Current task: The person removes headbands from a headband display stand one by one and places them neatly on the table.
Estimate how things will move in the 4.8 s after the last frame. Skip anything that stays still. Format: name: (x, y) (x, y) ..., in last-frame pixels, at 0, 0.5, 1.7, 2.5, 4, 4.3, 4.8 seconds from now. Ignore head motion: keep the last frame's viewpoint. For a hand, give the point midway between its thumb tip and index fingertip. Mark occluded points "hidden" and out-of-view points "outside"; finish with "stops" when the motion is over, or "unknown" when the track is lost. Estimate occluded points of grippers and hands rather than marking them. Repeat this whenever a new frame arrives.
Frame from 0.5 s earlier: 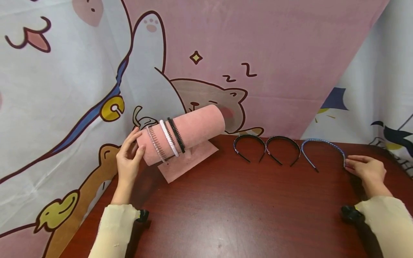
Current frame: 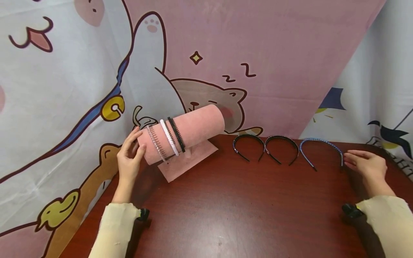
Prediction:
black toothed headband: (177, 133) (177, 133) (177, 133) (177, 133) (183, 130) (189, 128) (195, 126)

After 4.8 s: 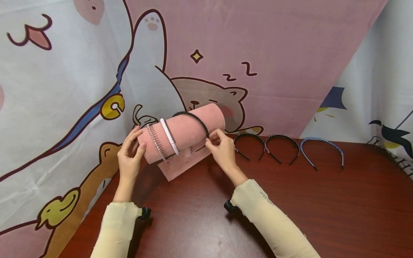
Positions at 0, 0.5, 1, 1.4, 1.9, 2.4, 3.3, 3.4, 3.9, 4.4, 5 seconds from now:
black toothed headband: (196, 125) (209, 121) (222, 117) (230, 118) (242, 128) (246, 145) (252, 172) (254, 174) (258, 178) stops
right hand: (213, 139) (226, 133) (238, 129) (245, 129) (261, 134) (270, 147) (276, 168) (277, 170) (281, 174) stops

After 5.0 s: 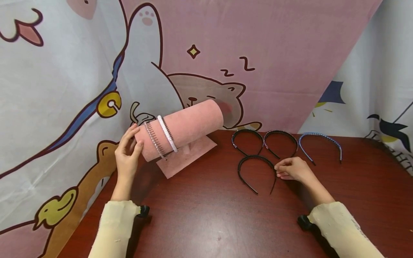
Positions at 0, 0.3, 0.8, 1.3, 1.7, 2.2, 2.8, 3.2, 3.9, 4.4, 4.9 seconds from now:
white headband: (168, 133) (168, 133) (168, 133) (168, 133) (168, 133) (168, 133) (168, 133) (168, 133) (167, 132) (168, 131) (178, 130)
right hand: (280, 168) (280, 167) (277, 161) (268, 157) (254, 154) (232, 149) (214, 144) (203, 143) (178, 146) (181, 145) (194, 145)

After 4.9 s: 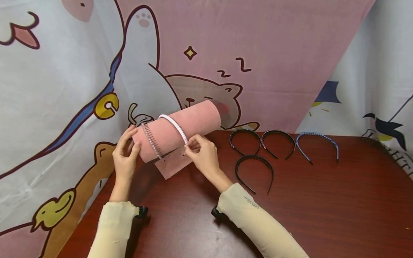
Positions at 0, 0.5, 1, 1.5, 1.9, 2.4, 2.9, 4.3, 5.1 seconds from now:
white headband: (176, 131) (185, 130) (196, 126) (207, 120) (213, 115) (220, 116) (233, 118) (276, 151) (292, 167)
right hand: (192, 145) (203, 141) (214, 135) (225, 126) (230, 122) (235, 120) (251, 123) (300, 151) (318, 164)

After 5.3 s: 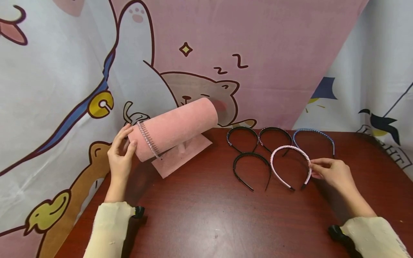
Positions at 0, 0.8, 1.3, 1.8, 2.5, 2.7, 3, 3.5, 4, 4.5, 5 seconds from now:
white headband: (291, 167) (293, 171) (289, 175) stops
translucent pink comb headband: (148, 139) (148, 139) (148, 139) (148, 139) (148, 139) (148, 139) (148, 139) (148, 139) (148, 139) (152, 136) (162, 132)
right hand: (316, 163) (319, 170) (314, 176) (311, 164) (267, 145) (254, 144) (233, 146) (195, 155) (168, 165) (171, 155) (174, 139)

